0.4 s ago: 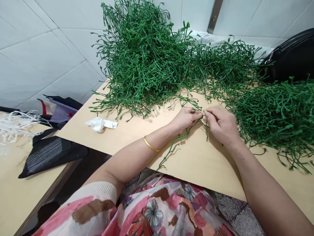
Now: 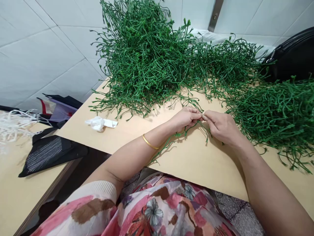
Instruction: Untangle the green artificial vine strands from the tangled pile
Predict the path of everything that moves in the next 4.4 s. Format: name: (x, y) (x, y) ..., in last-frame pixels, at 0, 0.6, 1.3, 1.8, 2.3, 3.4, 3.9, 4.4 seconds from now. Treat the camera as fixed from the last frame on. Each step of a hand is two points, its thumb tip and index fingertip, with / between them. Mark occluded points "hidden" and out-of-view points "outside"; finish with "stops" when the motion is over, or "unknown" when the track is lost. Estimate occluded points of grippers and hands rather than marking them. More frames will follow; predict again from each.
long green vine strand: (179, 134) (182, 129) (181, 134) (181, 134) (179, 134) (180, 135) (183, 138) (184, 130)
left hand: (204, 117)/(201, 119) (203, 108)/(200, 110) (207, 111)/(201, 111) (206, 115)/(204, 111) (204, 122)/(202, 114) (212, 112)/(204, 119) (209, 108)/(199, 118) (200, 106)/(200, 110)
right hand: (205, 118)/(206, 124) (230, 104)/(226, 113) (201, 118)/(202, 122) (202, 122)/(205, 124) (208, 114)/(205, 118) (204, 118)/(200, 119) (204, 120)/(201, 121) (211, 111)/(210, 113)

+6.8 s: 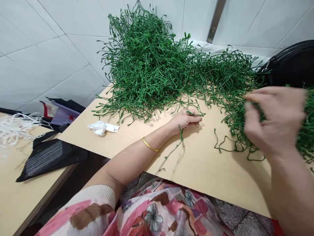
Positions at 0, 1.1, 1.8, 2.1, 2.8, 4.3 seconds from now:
long green vine strand: (182, 133) (189, 139) (187, 141) (188, 141) (189, 142) (198, 146)
left hand: (204, 119)/(199, 120) (204, 122)/(202, 122) (204, 123)/(200, 123) (206, 125)/(206, 122) (206, 124)/(203, 126) (207, 124)/(204, 128)

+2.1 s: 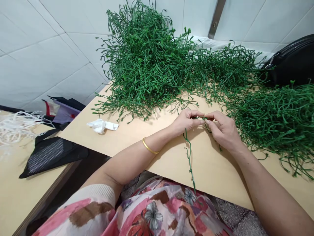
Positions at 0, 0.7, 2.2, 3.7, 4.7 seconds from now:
long green vine strand: (187, 140) (189, 141) (197, 144) (194, 145) (180, 142)
left hand: (206, 123)/(206, 120) (206, 122)/(203, 124) (208, 122)/(204, 126) (203, 122)/(202, 127) (212, 125)/(209, 130)
right hand: (208, 121)/(204, 121) (206, 123)/(202, 120) (212, 115)/(208, 118) (204, 122)/(205, 125) (220, 119)/(217, 129)

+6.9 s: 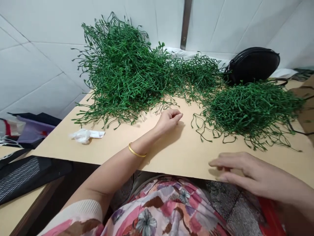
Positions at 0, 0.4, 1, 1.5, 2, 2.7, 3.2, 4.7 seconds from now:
left hand: (183, 114)/(181, 120) (148, 117)/(149, 120) (163, 108)/(165, 106) (163, 108)/(164, 104) (164, 108)/(165, 110) (144, 108)/(148, 90) (144, 99)/(149, 85) (178, 15)/(184, 28)

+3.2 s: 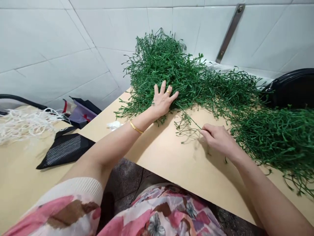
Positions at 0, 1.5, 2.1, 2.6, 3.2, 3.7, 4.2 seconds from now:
left hand: (171, 105)/(178, 93) (228, 36)/(228, 46) (197, 119)/(198, 120) (188, 118)/(189, 98) (182, 110)/(185, 97) (172, 82)/(173, 80) (201, 83)/(203, 88)
right hand: (202, 131)/(205, 137) (223, 128)/(225, 128) (218, 106)/(215, 106) (221, 89)/(219, 98) (196, 117)/(196, 120) (207, 114)/(209, 115) (209, 107)/(205, 110)

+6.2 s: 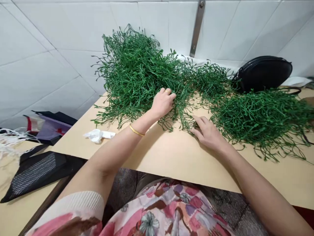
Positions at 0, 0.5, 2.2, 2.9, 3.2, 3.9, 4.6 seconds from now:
small clump of green vines: hidden hidden (193, 114) (190, 124) (189, 120) (181, 125) (181, 121)
green vine sprig: (189, 122) (218, 131) hidden hidden hidden hidden hidden
left hand: (171, 101)/(174, 100) (154, 82)/(157, 84) unknown
right hand: (193, 128)/(192, 117) (218, 128)/(217, 129) (213, 90)/(212, 91) (211, 102)/(209, 102) (202, 107)/(200, 105) (212, 107)/(211, 110) (188, 126)/(185, 116)

